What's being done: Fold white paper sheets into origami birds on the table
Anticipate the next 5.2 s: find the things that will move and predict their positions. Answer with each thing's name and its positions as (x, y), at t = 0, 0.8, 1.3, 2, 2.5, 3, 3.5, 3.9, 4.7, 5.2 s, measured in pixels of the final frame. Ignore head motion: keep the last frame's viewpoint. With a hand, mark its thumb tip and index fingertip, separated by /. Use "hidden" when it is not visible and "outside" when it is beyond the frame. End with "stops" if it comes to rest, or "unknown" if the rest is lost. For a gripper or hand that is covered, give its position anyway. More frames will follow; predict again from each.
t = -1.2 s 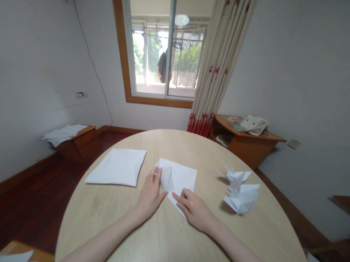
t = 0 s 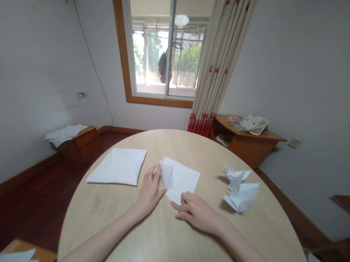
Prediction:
left hand: (162, 186)/(162, 167) (162, 187)/(162, 167) (163, 187)/(163, 167) (164, 186)/(168, 171) (174, 196)/(173, 189) (170, 193)/(168, 195) (172, 199)/(172, 186) (168, 199)/(171, 187) (173, 206)/(173, 193) (171, 199)/(172, 199)
right hand: (176, 215)/(170, 208) (183, 231)/(181, 219) (184, 233)/(184, 226) (183, 195)/(178, 190) (182, 196)/(176, 186) (182, 195)/(176, 185) (183, 193)/(178, 185) (187, 192)/(181, 188) (182, 200)/(177, 191) (178, 207)/(176, 193)

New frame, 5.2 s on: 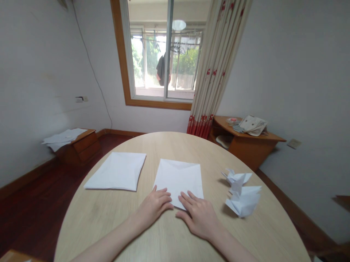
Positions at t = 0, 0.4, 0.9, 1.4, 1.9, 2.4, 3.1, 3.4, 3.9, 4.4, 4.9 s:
white paper sheet: (179, 183) (178, 181) (178, 181) (178, 182) (178, 182) (176, 183) (174, 185) (173, 186) stops
left hand: (171, 205)/(173, 204) (166, 197)/(171, 196) (161, 190)/(165, 190) (162, 190)/(164, 192) (166, 193)/(167, 196) (167, 198)/(169, 196) (169, 202)/(175, 198) (170, 205)/(174, 200) (174, 211)/(178, 204) (174, 211)/(179, 200) (174, 211)/(178, 199)
right hand: (178, 212)/(176, 198) (191, 203)/(182, 194) (188, 191)/(189, 194) (195, 188)/(192, 185) (187, 203)/(176, 195) (183, 204)/(175, 195) (184, 202)/(176, 195) (184, 202)/(177, 195) (184, 201)/(177, 194) (186, 197)/(183, 196) (188, 194)/(188, 197)

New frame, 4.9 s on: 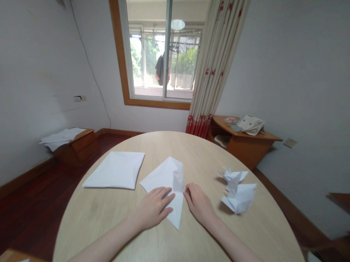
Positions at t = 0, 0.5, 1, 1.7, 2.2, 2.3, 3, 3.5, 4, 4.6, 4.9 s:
white paper sheet: (169, 183) (169, 184) (169, 184) (169, 184) (169, 184) (169, 184) (170, 184) (172, 184) (174, 183) (175, 184) (177, 185)
left hand: (172, 208)/(176, 196) (170, 208)/(175, 195) (170, 207)/(175, 196) (170, 207)/(175, 196) (170, 207)/(175, 196) (171, 206)/(175, 196) (173, 218)/(175, 193) (176, 229)/(176, 207) (172, 214)/(177, 192) (164, 193)/(164, 179) (167, 193)/(163, 174)
right hand: (186, 191)/(185, 195) (185, 193)/(187, 199) (184, 203)/(185, 208) (184, 222)/(185, 228) (185, 228)/(185, 233) (186, 227)/(186, 231) (183, 200)/(174, 196) (186, 193)/(179, 192) (186, 191)/(184, 195) (182, 194)/(178, 197) (180, 197)/(176, 198)

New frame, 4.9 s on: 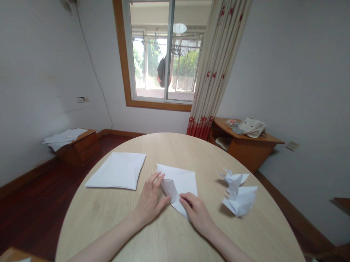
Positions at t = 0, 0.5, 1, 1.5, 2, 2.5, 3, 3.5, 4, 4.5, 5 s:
left hand: (168, 194)/(164, 175) (168, 202)/(165, 175) (167, 201)/(165, 173) (166, 201)/(163, 172) (165, 199)/(161, 171) (166, 197)/(162, 171) (165, 197)/(163, 172) (162, 190)/(161, 172) stops
right hand: (181, 198)/(177, 200) (181, 204)/(176, 197) (180, 204)/(180, 207) (180, 205)/(176, 203) (180, 208)/(175, 204) (182, 209)/(168, 207) (183, 211)/(170, 210) (185, 213)/(168, 205) (183, 219)/(173, 213) (183, 226)/(176, 219) (180, 220)/(176, 221)

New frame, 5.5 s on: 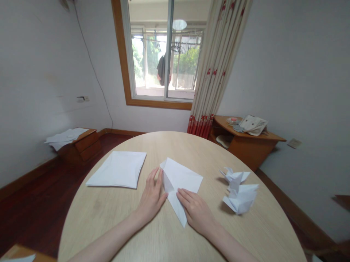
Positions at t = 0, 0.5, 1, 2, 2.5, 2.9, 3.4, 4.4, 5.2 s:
white paper sheet: (180, 185) (176, 184) (175, 184) (177, 183) (178, 182) (179, 179) (178, 178) (176, 181) (173, 183)
left hand: (164, 189)/(163, 170) (166, 191)/(170, 186) (168, 195)/(171, 195) (178, 214)/(173, 189) (175, 207)/(171, 194) (170, 198)/(168, 198) (163, 190)/(164, 194) (169, 196)/(172, 195) (171, 203)/(176, 199)
right hand: (187, 205)/(175, 194) (184, 204)/(174, 194) (183, 200)/(176, 191) (187, 198)/(179, 189) (187, 204)/(179, 191) (190, 204)/(182, 193) (191, 195)/(186, 183) (189, 197)/(180, 191) (183, 199)/(177, 194)

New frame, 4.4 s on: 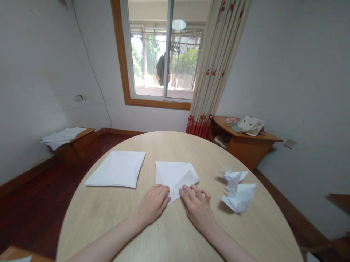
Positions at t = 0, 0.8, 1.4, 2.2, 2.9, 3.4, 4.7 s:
left hand: (169, 196)/(171, 195) (171, 202)/(175, 198) (172, 203)/(175, 201) (170, 203)/(174, 202) (171, 203)/(175, 198) stops
right hand: (188, 196)/(179, 191) (182, 199)/(176, 194) (182, 203)/(175, 195) (178, 203)/(173, 195) (178, 202)/(173, 194) (184, 193)/(183, 194) (184, 205)/(184, 212)

